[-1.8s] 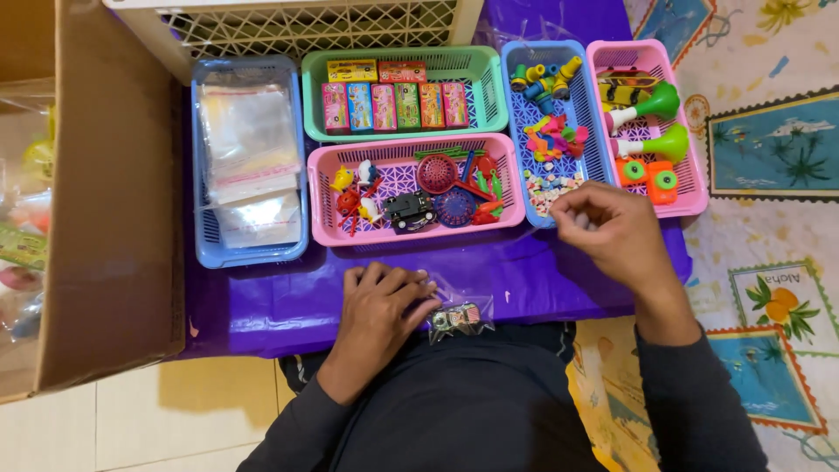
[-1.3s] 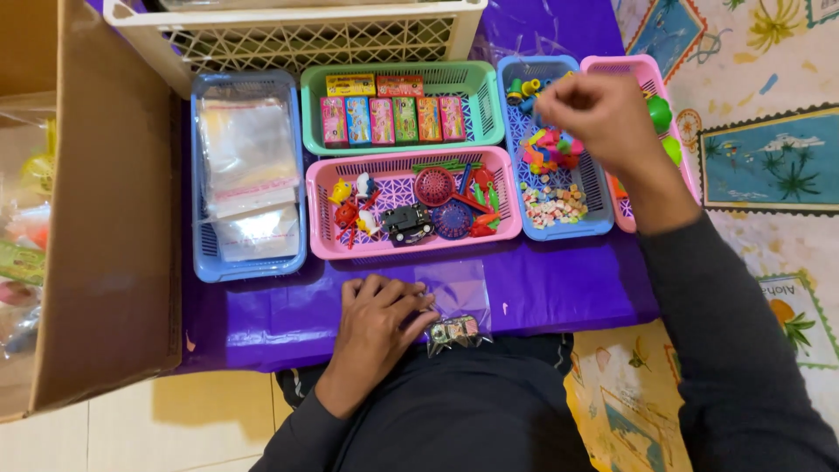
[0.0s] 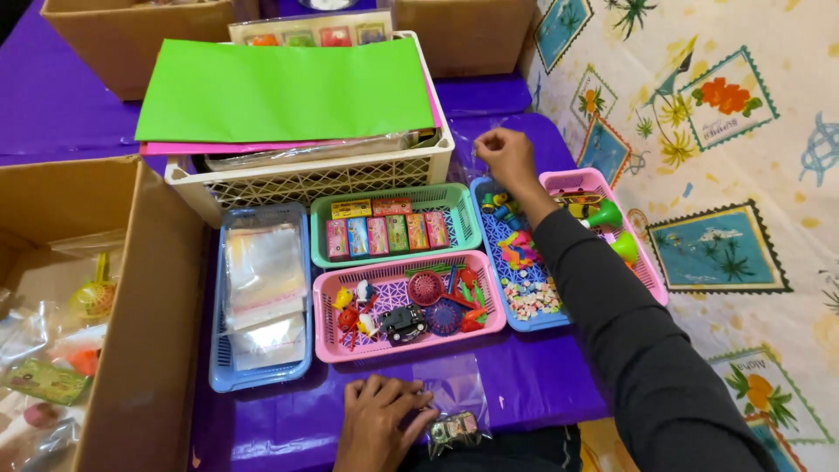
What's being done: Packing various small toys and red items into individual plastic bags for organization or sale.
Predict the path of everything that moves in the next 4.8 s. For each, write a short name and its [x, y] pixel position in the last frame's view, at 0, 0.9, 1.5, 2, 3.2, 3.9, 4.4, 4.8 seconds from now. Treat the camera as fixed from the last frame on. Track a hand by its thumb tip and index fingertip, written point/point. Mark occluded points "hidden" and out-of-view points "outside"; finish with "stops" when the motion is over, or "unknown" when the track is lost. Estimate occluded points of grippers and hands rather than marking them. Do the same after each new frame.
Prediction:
thin clear peel-off strip: [473, 156] [459, 149] [458, 157] [461, 151] [484, 162] [467, 164] [459, 173] [465, 168]
right hand: [477, 144]/[476, 146] [463, 140]/[462, 140] [473, 154]/[458, 150] [464, 156]/[461, 140] [488, 160]/[487, 157] [471, 165]/[468, 160] [483, 170]/[461, 174] [470, 167]/[465, 166]

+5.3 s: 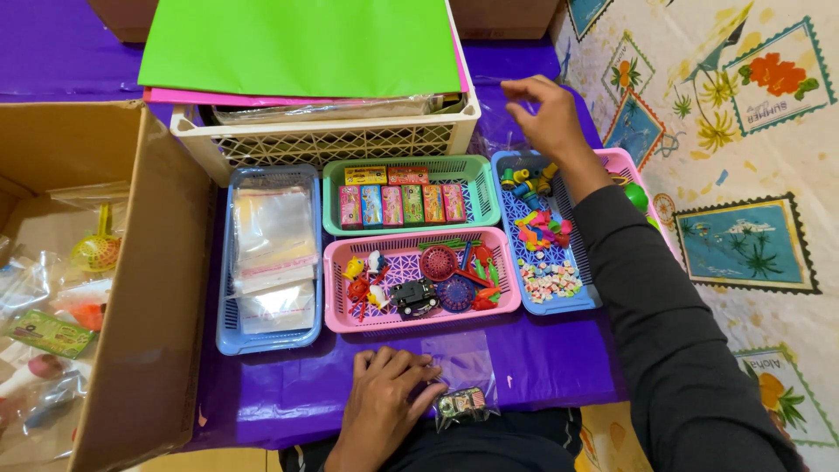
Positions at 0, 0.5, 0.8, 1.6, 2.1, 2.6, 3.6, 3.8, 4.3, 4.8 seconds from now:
left hand: [446, 388]/[438, 368] [445, 390]/[437, 372] [446, 377]/[440, 366] [438, 371]/[433, 336] [442, 373]/[439, 339] [436, 365]/[435, 355] [429, 372]/[432, 372] [434, 374]/[432, 374] [435, 375]/[429, 373] [429, 383]/[428, 377]
right hand: [509, 105]/[502, 82] [568, 58]/[536, 56] [516, 205]/[517, 212] [469, 358]/[468, 342] [472, 359]/[466, 322] [479, 350]/[471, 343] [489, 364]/[479, 364] [489, 365]/[481, 365] [488, 367]/[485, 369] [490, 369]/[486, 370]

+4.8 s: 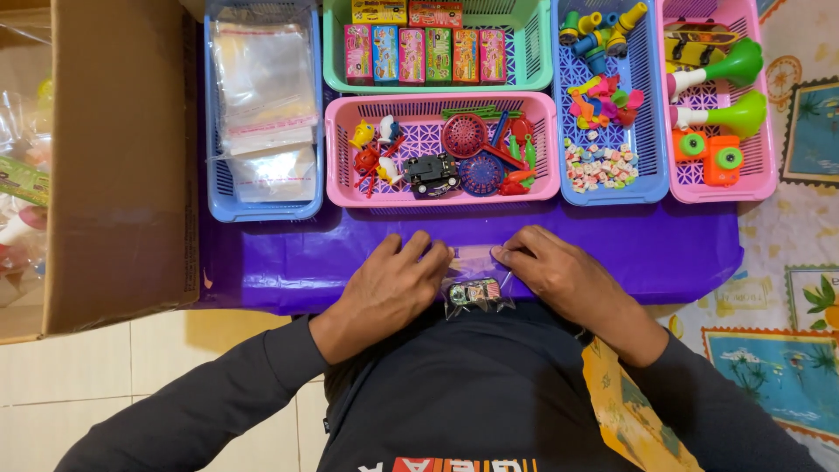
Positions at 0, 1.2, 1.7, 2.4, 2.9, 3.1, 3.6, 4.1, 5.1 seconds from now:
toy car in a small clear bag: [473, 288] [473, 289] [474, 287] [472, 286] [474, 286] [472, 282] [472, 279] [469, 277] [444, 234]
left hand: [439, 269]/[439, 263] [431, 285]/[456, 262] [424, 284]/[453, 263] [457, 321]/[469, 260] [440, 309]/[445, 265] [442, 315]/[454, 261] [447, 301]/[448, 265] [463, 287]/[448, 218] [438, 270]/[432, 238]
right hand: [509, 260]/[505, 261] [524, 250]/[489, 242] [538, 257]/[510, 260] [517, 256]/[477, 254] [541, 259]/[507, 265] [537, 259]/[495, 265] [529, 264]/[506, 264] [477, 265]/[477, 251] [453, 271]/[456, 258]

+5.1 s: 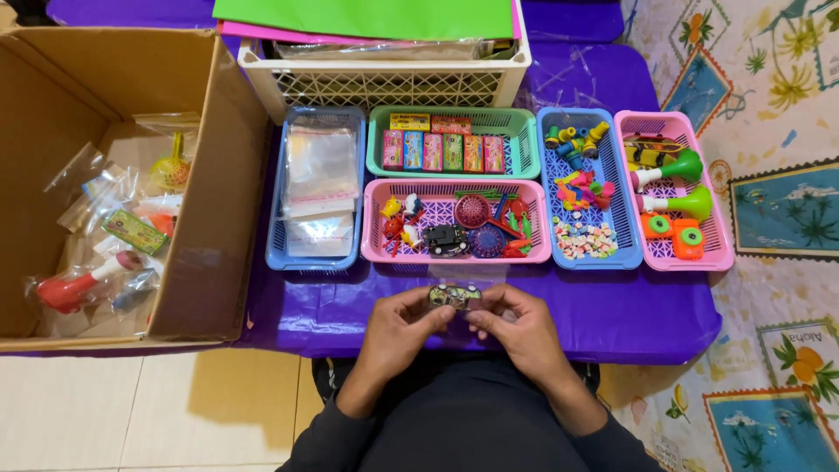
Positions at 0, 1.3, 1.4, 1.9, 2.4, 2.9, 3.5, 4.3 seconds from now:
toy car in a small clear bag: [456, 296] [381, 319] [342, 285] [159, 195] stops
left hand: [454, 312]/[450, 287] [209, 307]/[161, 276] [186, 309]/[117, 280] [181, 304]/[164, 309] [192, 299]/[170, 299] [206, 280]/[189, 291] [193, 297]/[177, 319] [303, 251]/[291, 237]
right hand: [467, 316]/[469, 306] [362, 336]/[354, 318] [314, 311]/[299, 287] [147, 189]/[152, 164] [292, 194]/[270, 188] [426, 293]/[411, 298] [422, 304]/[407, 308] [333, 246]/[334, 240]

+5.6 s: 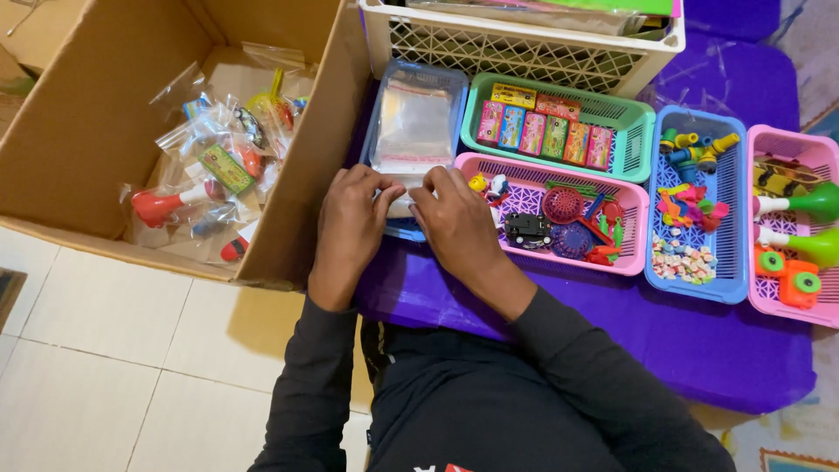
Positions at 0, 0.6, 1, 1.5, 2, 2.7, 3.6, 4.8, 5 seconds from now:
clear bag with white header: hidden [393, 206] [401, 197] [419, 200] [459, 263] [539, 273] [597, 298] [656, 312] [656, 312]
clear bag with white header: hidden hidden [400, 198] [416, 201] [453, 264] [510, 272] [457, 248] [488, 257] [485, 262]
clear bag with white header: hidden hidden [400, 198] [416, 201] [453, 264] [510, 272] [459, 252] [500, 271] [495, 273]
left hand: [402, 189]/[394, 191] [389, 218]/[389, 187] [415, 213]/[394, 171] [417, 228]/[384, 178] [453, 236]/[435, 180] [514, 246]/[497, 235] [419, 216]/[436, 212] [483, 243]/[487, 255] [481, 237]/[481, 255]
right hand: [415, 204]/[415, 197] [409, 219]/[415, 214] [418, 203]/[425, 202] [460, 177]/[459, 173] [470, 233]/[469, 208] [531, 291]/[542, 245] [598, 274]/[584, 275] [515, 251]/[513, 241] [517, 250]/[510, 240]

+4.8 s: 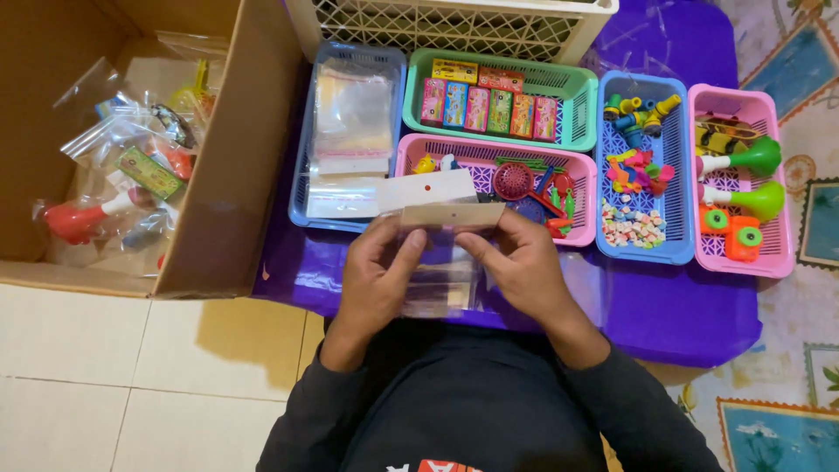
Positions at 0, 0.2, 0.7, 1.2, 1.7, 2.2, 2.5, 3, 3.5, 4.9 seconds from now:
clear bag with white header: [433, 245] [430, 251] [430, 256] [436, 257] [443, 265] [444, 260] [441, 265] [440, 259] [411, 223] [312, 282]
clear bag with white header: [446, 258] [441, 261] [449, 268] [449, 270] [448, 268] [448, 262] [445, 265] [448, 257] [426, 225] [342, 187]
left hand: [424, 232]/[430, 243] [420, 225]/[425, 244] [434, 233]/[428, 230] [441, 240]/[435, 235] [423, 226]/[441, 230] [459, 254]/[452, 244] [448, 252]/[453, 248] [420, 256]/[421, 251] [400, 226]/[381, 212] [302, 259]/[277, 218]
right hand: [461, 236]/[458, 226] [462, 235]/[455, 225] [488, 222]/[485, 222] [475, 237]/[474, 235] [471, 235]/[479, 231] [450, 229]/[461, 220] [438, 236]/[447, 228] [457, 231]/[460, 186] [437, 221]/[438, 199] [364, 177]/[341, 147]

